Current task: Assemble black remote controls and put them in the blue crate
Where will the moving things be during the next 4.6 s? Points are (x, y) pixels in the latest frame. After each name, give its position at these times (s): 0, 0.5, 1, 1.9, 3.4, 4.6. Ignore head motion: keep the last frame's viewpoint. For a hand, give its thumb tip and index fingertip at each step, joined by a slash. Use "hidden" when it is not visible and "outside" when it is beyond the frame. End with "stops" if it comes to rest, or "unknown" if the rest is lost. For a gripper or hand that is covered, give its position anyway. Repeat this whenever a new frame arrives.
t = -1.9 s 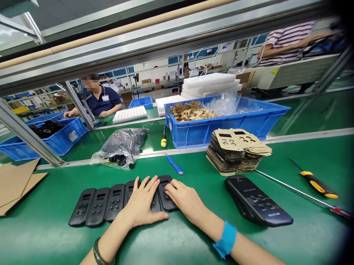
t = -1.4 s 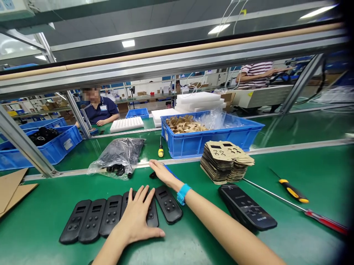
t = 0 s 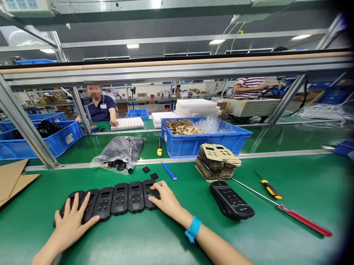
black remote housing: (150, 194) (150, 194) (151, 191) (151, 191) (155, 195) (160, 198)
glossy black faceplate: hidden hidden (214, 148) (154, 194) (173, 182) (161, 192)
tan backing paper: hidden hidden (212, 148) hidden (165, 173) (165, 173)
left hand: (96, 214)/(88, 195) (136, 211)/(139, 203) (147, 195)/(151, 190) (154, 192)/(152, 202) (152, 198)/(150, 181) (156, 196)/(156, 187)
right hand: (151, 198)/(151, 190) (156, 197)/(150, 197) (210, 153)/(207, 154) (155, 214)/(151, 188) (181, 177)/(165, 188) (162, 193)/(160, 183)

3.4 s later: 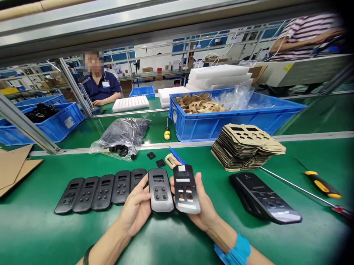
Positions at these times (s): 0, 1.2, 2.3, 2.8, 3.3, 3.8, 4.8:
black remote housing: (160, 191) (166, 199) (164, 199) (165, 195) (257, 188) (273, 197) (273, 197)
glossy black faceplate: (186, 189) (166, 198) (164, 198) (165, 195) (257, 186) (273, 195) (273, 195)
glossy black faceplate: hidden hidden hidden hidden hidden (246, 132) (163, 199)
left hand: (155, 195)/(154, 171) (160, 192)/(161, 178) (169, 201)/(161, 180) (175, 221)/(153, 178) (165, 201)/(161, 181) (162, 198)/(161, 184) (155, 187)/(155, 197)
right hand: (195, 170)/(173, 183) (168, 188)/(166, 174) (167, 187)/(167, 180) (165, 193)/(168, 174) (254, 187)/(257, 165) (245, 141)/(237, 138) (163, 211)/(153, 186)

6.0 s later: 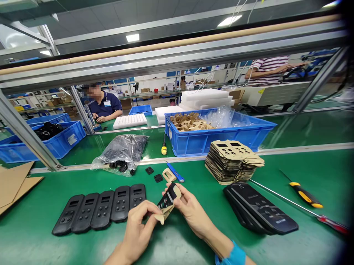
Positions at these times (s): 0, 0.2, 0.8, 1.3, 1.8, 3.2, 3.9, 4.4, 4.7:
black remote housing: (137, 199) (137, 199) (137, 199) (137, 199) (145, 200) (165, 214) stops
glossy black faceplate: (169, 199) (170, 200) (175, 239) (181, 232) (188, 224) (165, 211) stops
tan backing paper: (166, 211) (169, 212) (156, 158) (195, 167) stops
small black button pad: (158, 178) (158, 178) (158, 178) (151, 178) (138, 181) stops
left hand: (159, 213)/(160, 213) (161, 212)/(157, 219) (152, 158)/(152, 165) (146, 179)/(152, 179) (152, 207)/(148, 188) (157, 202)/(159, 198) (157, 203)/(160, 196) (164, 213)/(160, 195) (168, 218)/(160, 195)
right hand: (175, 198)/(168, 186) (178, 194)/(167, 185) (183, 261)/(159, 230) unknown

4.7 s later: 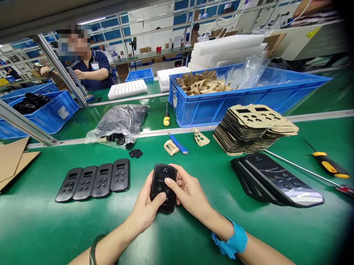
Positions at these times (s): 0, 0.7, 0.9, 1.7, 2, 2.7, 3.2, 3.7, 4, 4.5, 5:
black remote housing: (164, 189) (165, 185) (163, 184) (285, 175) (294, 181) (294, 181) (294, 181) hidden hidden hidden hidden
black remote housing: (119, 175) (119, 175) (119, 175) (119, 175) (119, 175) (119, 175) (119, 175) (119, 175) (114, 177) (154, 170) (159, 184)
glossy black faceplate: (164, 188) (165, 184) (163, 183) (286, 173) (294, 179) (294, 179) (294, 179) hidden hidden hidden hidden
glossy black faceplate: hidden hidden hidden hidden (253, 115) (168, 174) (161, 187) (226, 143) (211, 150) (190, 167) (184, 172)
tan backing paper: hidden hidden hidden hidden (249, 113) (202, 151) (159, 186) (159, 162) (156, 131) stops
left hand: (168, 191)/(160, 168) (180, 206)/(165, 169) (177, 202)/(156, 166) (175, 206)/(171, 177) (171, 202)/(168, 179) (154, 177)/(153, 177) (158, 179)/(158, 187) (155, 159)/(156, 159) (138, 169)/(134, 155) (152, 184)/(149, 155) (157, 179)/(156, 165)
right hand: (166, 177)/(165, 168) (167, 175)/(170, 165) (166, 176)/(170, 165) (263, 155)/(265, 139) (255, 127)/(245, 119) (177, 162)/(171, 153) (161, 206)/(154, 174) (253, 138)/(229, 128) (221, 145)/(209, 134) (204, 159)/(183, 146) (200, 158)/(179, 153)

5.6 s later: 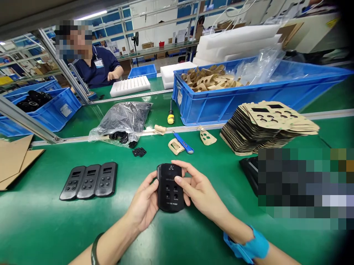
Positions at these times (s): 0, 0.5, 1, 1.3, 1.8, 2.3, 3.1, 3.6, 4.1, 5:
black remote housing: (170, 188) (170, 189) (169, 189) (169, 189) (169, 192) (168, 186) (166, 183) (286, 157) (316, 176) (316, 176)
glossy black faceplate: (171, 188) (170, 188) (169, 188) (169, 188) (169, 191) (168, 186) (166, 183) (286, 155) (316, 174) (316, 174)
glossy black faceplate: hidden hidden hidden hidden hidden hidden hidden hidden (272, 110) (170, 176)
tan backing paper: hidden hidden hidden hidden hidden hidden hidden hidden (279, 106) (208, 154)
left hand: (162, 179)/(162, 171) (162, 179)/(162, 171) (161, 179)/(161, 172) (166, 183)/(164, 173) (173, 192)/(166, 171) (179, 197)/(170, 172) (177, 200)/(160, 167) (176, 207)/(169, 173) (174, 206)/(171, 178) (156, 177)/(154, 184)
right hand: (175, 175)/(171, 163) (173, 177)/(169, 164) (171, 179)/(169, 164) (171, 179)/(170, 163) (171, 180)/(169, 171) (172, 176)/(171, 170) (165, 188)/(172, 157) (284, 167)/(283, 146) (276, 125)/(255, 117) (169, 181)/(166, 156)

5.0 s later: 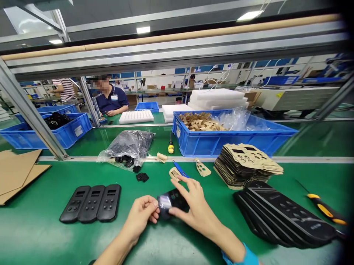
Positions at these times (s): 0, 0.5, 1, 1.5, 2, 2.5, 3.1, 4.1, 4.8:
black remote housing: (109, 202) (109, 202) (109, 202) (134, 206) (166, 201) (169, 212) (165, 200) (172, 216) (171, 215)
glossy black faceplate: (173, 202) (188, 192) (210, 181) (200, 195) (199, 201) (180, 206) (195, 193) (172, 215) (171, 215)
tan backing paper: (202, 182) (173, 202) (156, 165) stops
left hand: (162, 200)/(158, 208) (163, 201)/(163, 210) (158, 179)/(153, 168) (132, 215)/(133, 191) (167, 198)/(166, 188) (164, 201)/(166, 195) (163, 209)/(166, 194) (165, 204)/(168, 200) (166, 204)/(168, 198)
right hand: (171, 207)/(170, 182) (190, 206)/(181, 180) (222, 175)/(207, 167) (214, 186)/(192, 179) (210, 184)/(186, 186) (182, 190)/(178, 182) (198, 181)/(196, 175) (177, 199)/(173, 189) (176, 201)/(173, 192)

